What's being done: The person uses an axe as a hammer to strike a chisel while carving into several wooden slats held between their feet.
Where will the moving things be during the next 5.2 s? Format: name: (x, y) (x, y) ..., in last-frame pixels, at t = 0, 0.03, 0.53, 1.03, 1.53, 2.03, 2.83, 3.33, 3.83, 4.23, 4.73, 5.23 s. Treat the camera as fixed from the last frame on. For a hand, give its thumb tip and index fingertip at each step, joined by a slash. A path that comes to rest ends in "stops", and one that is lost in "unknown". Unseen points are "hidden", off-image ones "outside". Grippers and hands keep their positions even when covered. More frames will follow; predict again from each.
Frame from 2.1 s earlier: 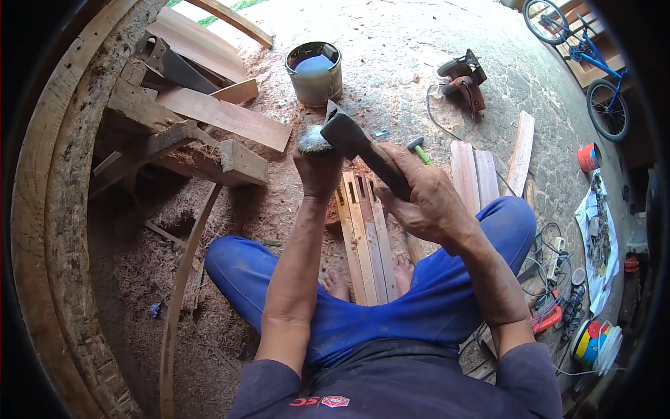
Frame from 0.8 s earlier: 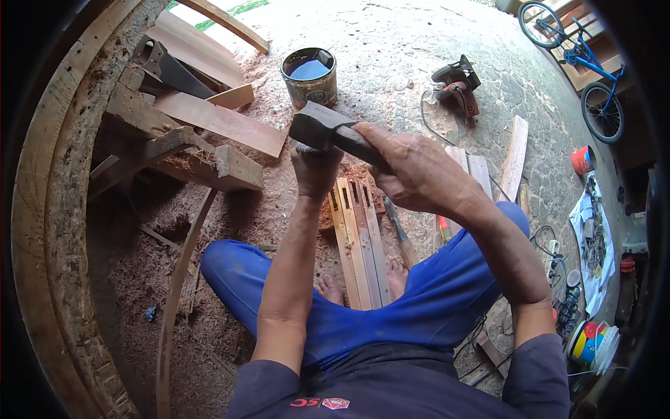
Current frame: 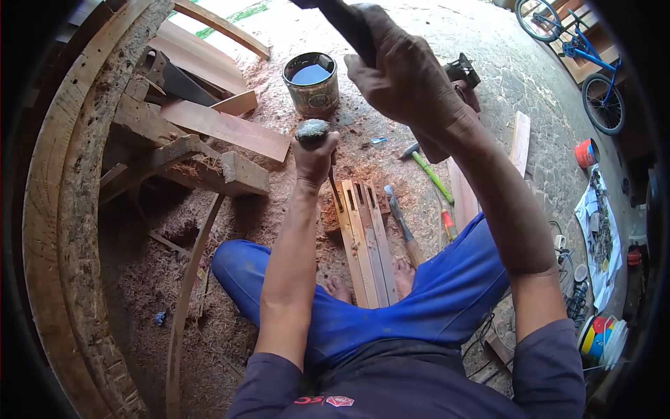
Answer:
axe with wooden handle: (351, 23) (336, 55) (352, 43) (385, 176) (375, 206) (399, 147) stops
chisel with frayed handle end: (313, 138) (313, 138) (320, 140) (359, 281) (269, 174) (311, 174) (360, 175) (313, 171) (315, 169) (309, 165) (311, 163) (319, 160)
left hand: (336, 133)/(335, 139) (338, 134)/(337, 139) (342, 140)/(343, 141) (379, 271)/(374, 267) (297, 157)/(290, 165) (340, 166)/(331, 173) (373, 165)/(362, 166) (338, 164)/(328, 166) (344, 164)/(335, 169) (337, 158)/(331, 162) (336, 156)/(329, 164) (346, 158)/(339, 165)
right hand: (356, 55)/(348, 19) (367, 89)/(356, 60) (371, 92)/(361, 64) (403, 193)/(390, 173) (394, 216)/(387, 206) (387, 163)/(390, 144) stops

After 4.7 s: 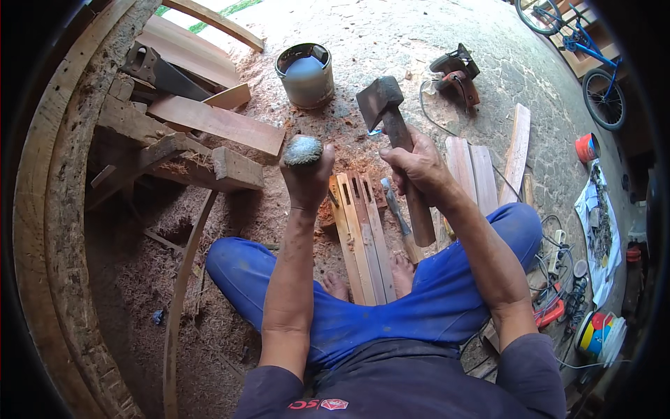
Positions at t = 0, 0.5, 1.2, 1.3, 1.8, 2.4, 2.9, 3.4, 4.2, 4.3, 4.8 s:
axe with wooden handle: (399, 136) (396, 136) (379, 151) (372, 145) (361, 154) (377, 184) (423, 181) (413, 185) (413, 186) (413, 185) (402, 179)
chisel with frayed handle end: (304, 156) (311, 153) (322, 156) (308, 160) (321, 169) (324, 167) (353, 161) (310, 145) (293, 155) (299, 149) (305, 147)
left hand: (329, 148)/(322, 157) (340, 150)/(332, 158) (346, 151)/(340, 159) (338, 155)/(333, 162) (342, 164)/(338, 165) (347, 154)/(339, 152) (381, 149)/(365, 156) (335, 131)/(329, 147) (323, 142)/(315, 150) (327, 138)/(320, 148) (333, 140)/(326, 149)
right hand: (383, 152)/(383, 138) (382, 152)/(382, 139) (373, 183)/(372, 129) (376, 185)/(375, 120) (377, 190)/(370, 132) (377, 216)/(379, 175) (411, 206)/(412, 189) (404, 210)/(403, 188) (405, 209)/(405, 189) (404, 209)/(404, 189) (394, 215)/(399, 166)

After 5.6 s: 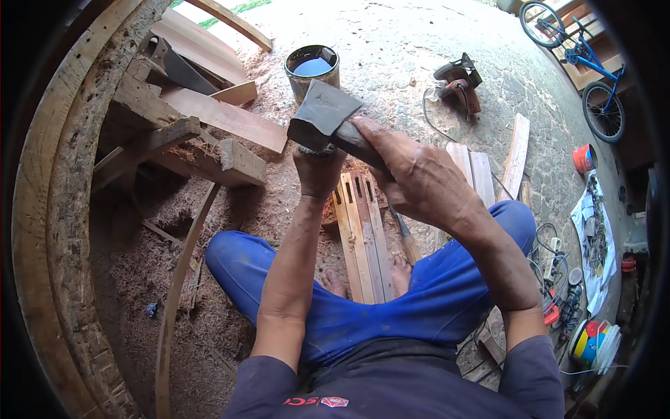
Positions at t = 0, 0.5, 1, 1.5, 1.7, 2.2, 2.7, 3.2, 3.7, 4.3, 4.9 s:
axe with wooden handle: (351, 136) (353, 99) (385, 38) (365, 34) (340, 87) (376, 19) (394, 4) (374, 114) (384, 145) (375, 259) (400, 147)
chisel with frayed handle end: (317, 151) (320, 142) (316, 135) (318, 127) (324, 133) (319, 126) (322, 122) (326, 137) (361, 251) (247, 149) (309, 148)
left hand: (346, 140)/(339, 131) (346, 140)/(340, 137) (341, 133)/(337, 137) (340, 125)/(339, 128) (344, 131)/(339, 128) (343, 121)/(341, 122) (346, 117)/(344, 120) (347, 135)/(342, 138) (381, 241)/(373, 239) (280, 124)/(266, 131) (334, 136)/(330, 154)
right hand: (381, 167)/(367, 118) (381, 146)/(367, 92) (371, 92)/(363, 25) (380, 98)/(360, 39) (375, 116)/(358, 80) (368, 62)/(361, 25) (381, 36)/outside (391, 146)/(379, 110) (398, 170)/(389, 140) (395, 245)/(387, 240) (391, 166)/(394, 151)

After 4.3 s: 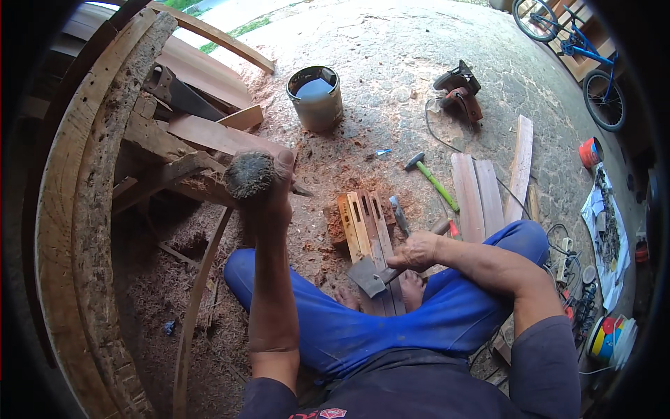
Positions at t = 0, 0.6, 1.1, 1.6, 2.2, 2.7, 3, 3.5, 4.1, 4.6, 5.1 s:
axe with wooden handle: (385, 273) (402, 164) (402, 164) (395, 165) (397, 158) (365, 159) (347, 152) (346, 148) (345, 168) (335, 108) (336, 164)
chisel with frayed handle end: (254, 178) (314, 171) (322, 166) (310, 163) (336, 162) (323, 167) (320, 171) (302, 165) (322, 183) (320, 164) (320, 181)
left hand: (283, 153)/(270, 161) (337, 159)/(335, 176) (343, 155)/(339, 170) (341, 153)/(337, 164) (358, 159)/(344, 162) (350, 161)/(343, 163) (347, 164)/(339, 155) (334, 157)/(330, 159) (345, 156)/(328, 142) (344, 160)/(335, 160) (343, 157)/(335, 150)
right hand: (404, 259)/(396, 254) (394, 183)/(397, 168) (394, 182)/(397, 171) (385, 186)/(388, 173) (383, 180)/(386, 164) (378, 196)/(374, 152) (380, 185)/(368, 143) (376, 186)/(366, 136) (385, 192)/(373, 167) (374, 149)/(351, 86) (379, 181)/(356, 149)

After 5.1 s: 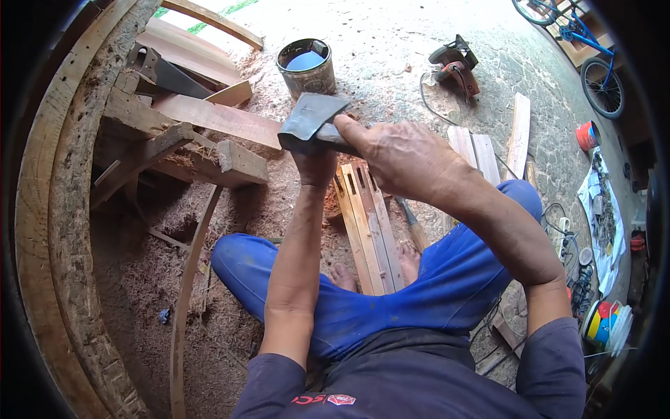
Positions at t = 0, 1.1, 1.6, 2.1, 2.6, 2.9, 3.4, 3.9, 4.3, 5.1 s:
axe with wooden handle: (330, 131) (327, 109) (307, 55) (342, 3) (309, 10) (337, 119) (343, 111) (386, 181) (382, 257) (396, 131)
chisel with frayed handle end: (313, 152) (317, 135) (314, 123) (317, 129) (309, 113) (319, 138) (316, 130) (340, 165) (337, 164) (306, 162)
left hand: (337, 126)/(328, 119) (344, 129)/(335, 119) (340, 120)/(337, 119) (337, 124)/(335, 125) (329, 108)/(327, 108) (345, 123)/(342, 125) (343, 129)/(339, 133) (359, 153)/(346, 155) (360, 160)/(348, 158) (337, 150)/(328, 159)
right hand: (376, 148)/(351, 114) (379, 140)/(356, 109) (364, 106)/(339, 71) (352, 58)/(330, 9) (354, 55)/(327, 15) (377, 135)/(353, 115) (377, 129)/(362, 107) (412, 193)/(398, 176) (404, 247)/(395, 246) (390, 154)/(392, 140)

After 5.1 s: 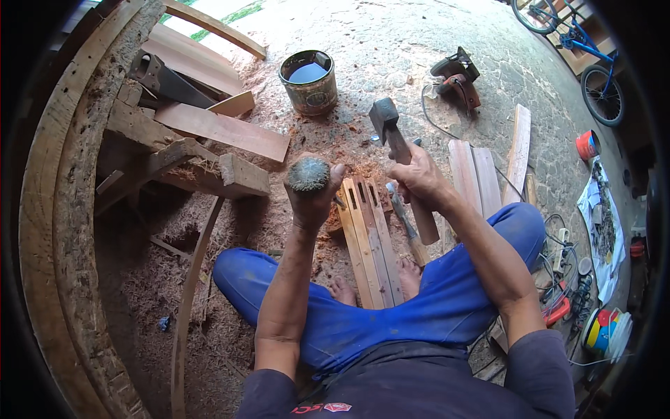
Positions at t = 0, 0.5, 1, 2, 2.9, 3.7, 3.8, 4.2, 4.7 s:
axe with wooden handle: (399, 148) (404, 150) (405, 150) (370, 168) (399, 213) (392, 228) stops
chisel with frayed handle end: (309, 178) (315, 170) (342, 161) (336, 175) (334, 192) (321, 153) (319, 152) (319, 150) (310, 151)
left hand: (339, 167)/(330, 175) (349, 164)/(338, 171) (362, 156)/(352, 162) (362, 173)/(350, 174) (353, 167)/(344, 178) (344, 143)/(339, 156) (345, 143)/(340, 155) (344, 139)/(340, 154) (342, 145)/(334, 153)
right hand: (392, 170)/(394, 156) (390, 175)/(392, 160) (391, 178)/(391, 161) (388, 204)/(386, 140) (388, 237)/(390, 218) (382, 243)/(386, 230) stops

